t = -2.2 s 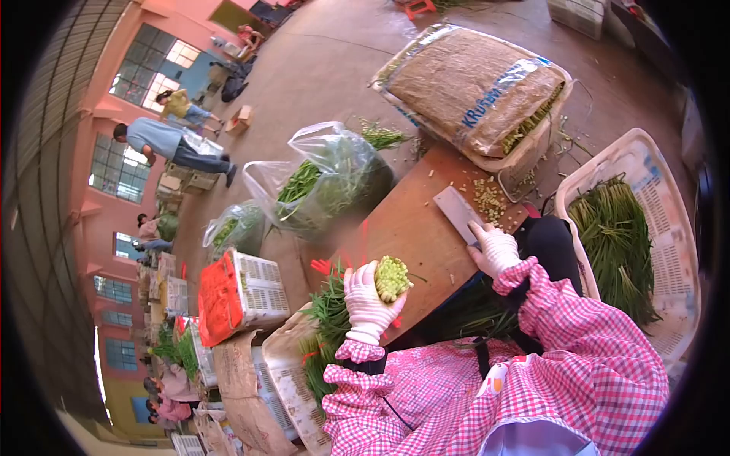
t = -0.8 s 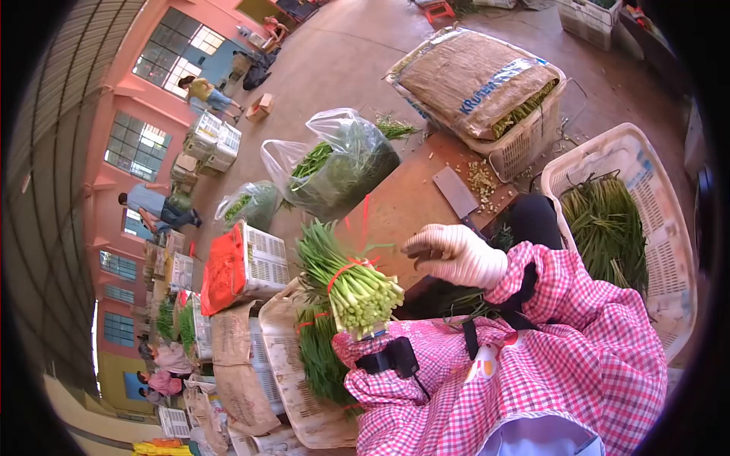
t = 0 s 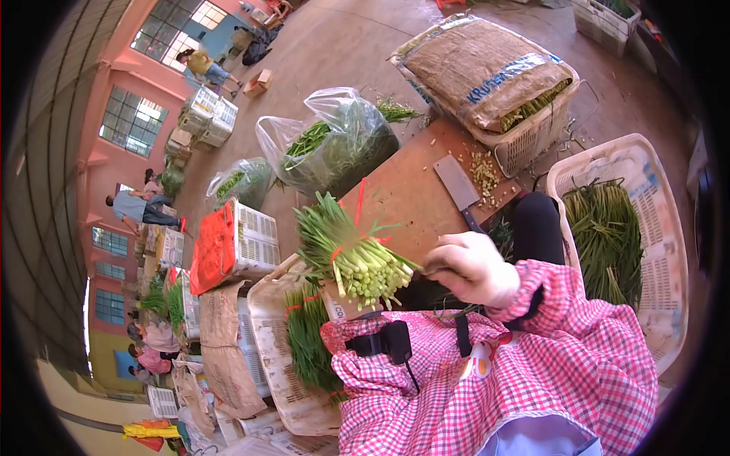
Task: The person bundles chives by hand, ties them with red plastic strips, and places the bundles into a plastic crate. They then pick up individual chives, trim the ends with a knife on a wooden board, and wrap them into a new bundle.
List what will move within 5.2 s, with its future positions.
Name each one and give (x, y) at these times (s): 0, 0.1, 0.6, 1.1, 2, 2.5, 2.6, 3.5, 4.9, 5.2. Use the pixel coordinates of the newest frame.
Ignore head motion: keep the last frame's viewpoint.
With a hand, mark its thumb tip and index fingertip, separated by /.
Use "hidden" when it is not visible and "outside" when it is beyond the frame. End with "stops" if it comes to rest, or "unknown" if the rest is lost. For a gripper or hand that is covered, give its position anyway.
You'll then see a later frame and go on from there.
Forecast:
chive bundle tied with a red strip: (348, 251) (344, 244) (322, 241) (312, 244) (317, 254) (323, 253) (319, 254) (323, 250) (352, 251) (363, 243)
single chive stalk: (408, 263) (434, 252) (549, 263) hidden hidden hidden hidden hidden hidden hidden
left hand: (340, 265)/(341, 245) (330, 256)/(337, 235) (302, 251)/(313, 229) (303, 261)/(317, 232) (304, 280)/(318, 243) (314, 281)/(331, 249) (315, 282)/(334, 250) (338, 289)/(345, 265) (359, 271)/(354, 251) (374, 276)/(361, 261)
right hand: (437, 276)/(435, 264) (483, 268)/(483, 253) (635, 256)/(625, 238) (410, 294)/(391, 274) (423, 300)/(402, 294) (457, 324)/(452, 318) (488, 320)/(477, 319) (422, 288)/(418, 253) (378, 253)/(378, 235) (428, 221)/(426, 221)

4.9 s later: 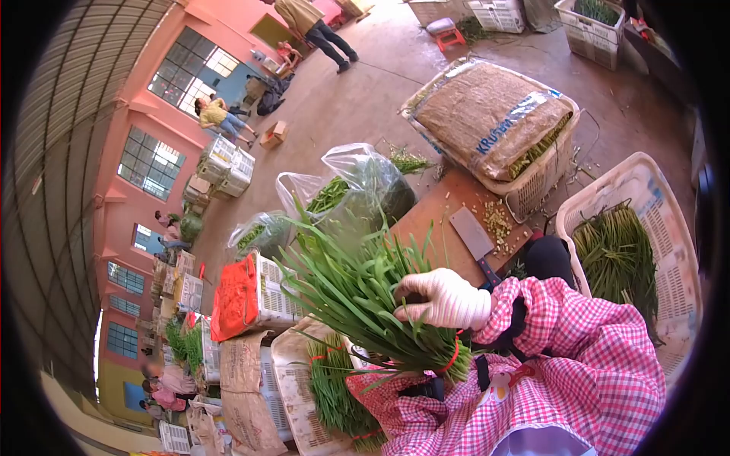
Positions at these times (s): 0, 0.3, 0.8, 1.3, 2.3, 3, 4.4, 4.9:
chive bundle tied with a red strip: (376, 308) (386, 299) (403, 280) (422, 285) (474, 274) (443, 283) (459, 289) (458, 286)
left hand: (384, 326)/(378, 307) (397, 329)/(385, 316) (413, 319)/(394, 312) (426, 326)/(417, 316) (394, 340)/(388, 314) (435, 312)/(448, 304) (431, 328)/(443, 310) (437, 330)/(437, 310)
right hand: (403, 313)/(402, 297) (446, 281)/(444, 279) (484, 305)/(491, 278) (453, 299)/(455, 284) (463, 288)/(455, 285) (459, 296)/(455, 288) (606, 279)/(564, 284) (527, 308)/(527, 301)

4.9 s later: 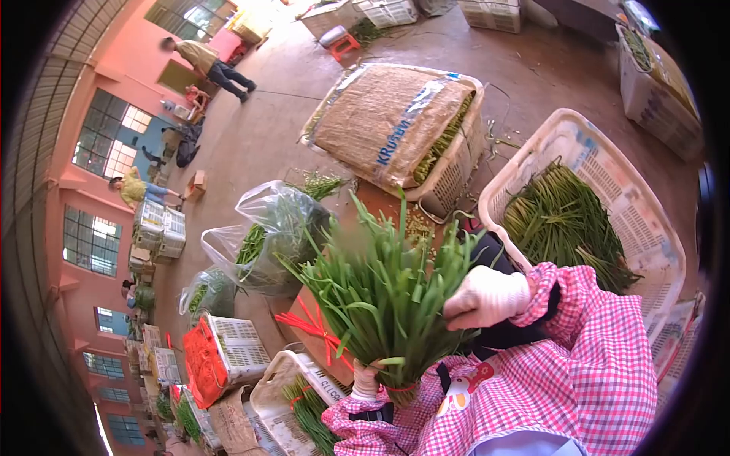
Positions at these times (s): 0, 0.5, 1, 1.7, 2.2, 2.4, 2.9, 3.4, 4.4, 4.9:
chive bundle tied with a red strip: (390, 310) (407, 312) (426, 307) (268, 443) (290, 452) (285, 449) (291, 454) outside (307, 419) (307, 425)
left hand: (381, 359)/(377, 338) (398, 361)/(393, 337) (403, 346)/(399, 329) (274, 453)/(263, 437) outside/(288, 454) outside/(285, 446) outside outside (299, 418)/(285, 419) (304, 409)/(292, 415)
right hand: (455, 331)/(455, 322) (488, 324)/(438, 287) (479, 164)/(459, 149) (368, 298)/(366, 287) (284, 448)/(274, 422) outside/(278, 437) (277, 455)/(275, 438) (292, 448)/(288, 439) (320, 420)/(307, 414) (309, 425)/(305, 423)

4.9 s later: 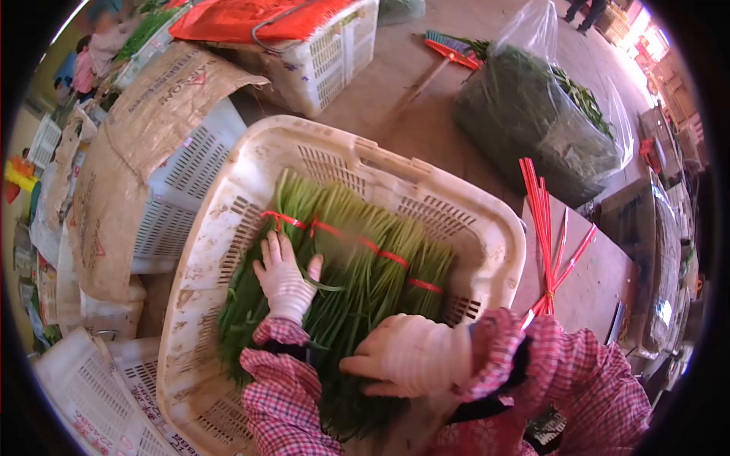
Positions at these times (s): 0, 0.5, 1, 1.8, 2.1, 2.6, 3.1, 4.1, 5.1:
left hand: (309, 257)/(273, 232) (322, 265)/(291, 235) (319, 315)/(289, 291) (329, 294)/(311, 273) (309, 291)/(287, 273) (290, 370)/(268, 357) (242, 392)/(241, 385) (233, 378)/(241, 377) outside/(200, 441)
right hand: (365, 384)/(349, 358) (609, 354)/(601, 338) (590, 383)/(578, 376) (561, 401)/(552, 395) (549, 405)/(540, 398) (548, 408)/(541, 401) (549, 412)/(542, 405) (553, 418)/(546, 411) (546, 441)/(541, 433)

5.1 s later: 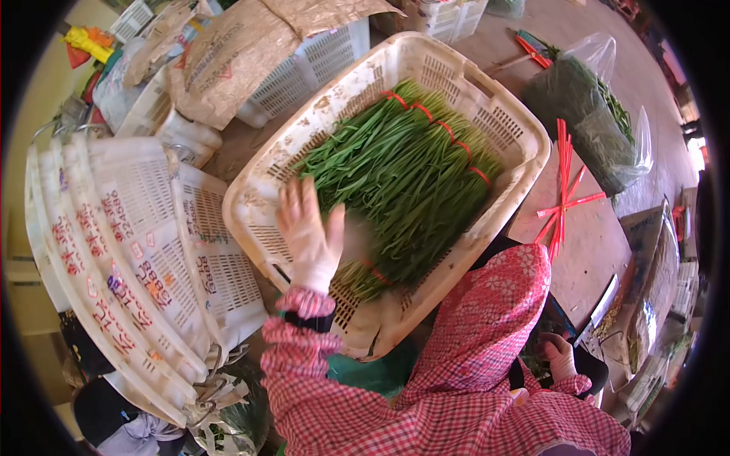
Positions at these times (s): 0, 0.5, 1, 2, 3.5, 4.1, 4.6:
single red plastic strip: hidden hidden hidden hidden hidden (564, 216) (573, 239)
left hand: (340, 207)/(302, 180) (386, 153)/(362, 134) (418, 165)/(396, 143) (552, 170)/(557, 153) (548, 212)/(557, 207) stops
right hand: (546, 343)/(542, 337) (543, 357)/(540, 350) (545, 349)/(541, 341) (553, 236)/(556, 225) (569, 268)/(558, 268) (561, 252)/(557, 255) (570, 297)/(562, 302)

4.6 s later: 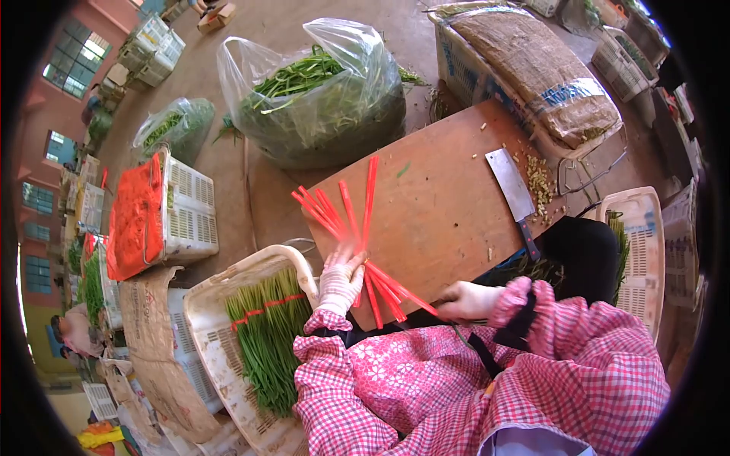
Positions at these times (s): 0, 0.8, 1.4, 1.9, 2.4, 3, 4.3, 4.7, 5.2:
single red plastic strip: (386, 278) (479, 305) (526, 287) (470, 248) (417, 219) (483, 210) (505, 185) stops
left hand: (361, 268)/(364, 253) (483, 316)/(485, 287) (553, 295)/(555, 267) (445, 276)/(454, 283) (445, 262)/(440, 265) (449, 223)/(453, 243) (653, 247)/(646, 242) (641, 261)/(644, 257) (640, 257)/(642, 250)
right hand: (443, 313)/(446, 318) (585, 334)/(587, 334) (619, 316)/(616, 314) (568, 256)/(565, 236) (486, 242)/(477, 227) (596, 178)/(590, 169) (611, 258)/(614, 250) (630, 261)/(643, 253) (624, 239)/(628, 234)

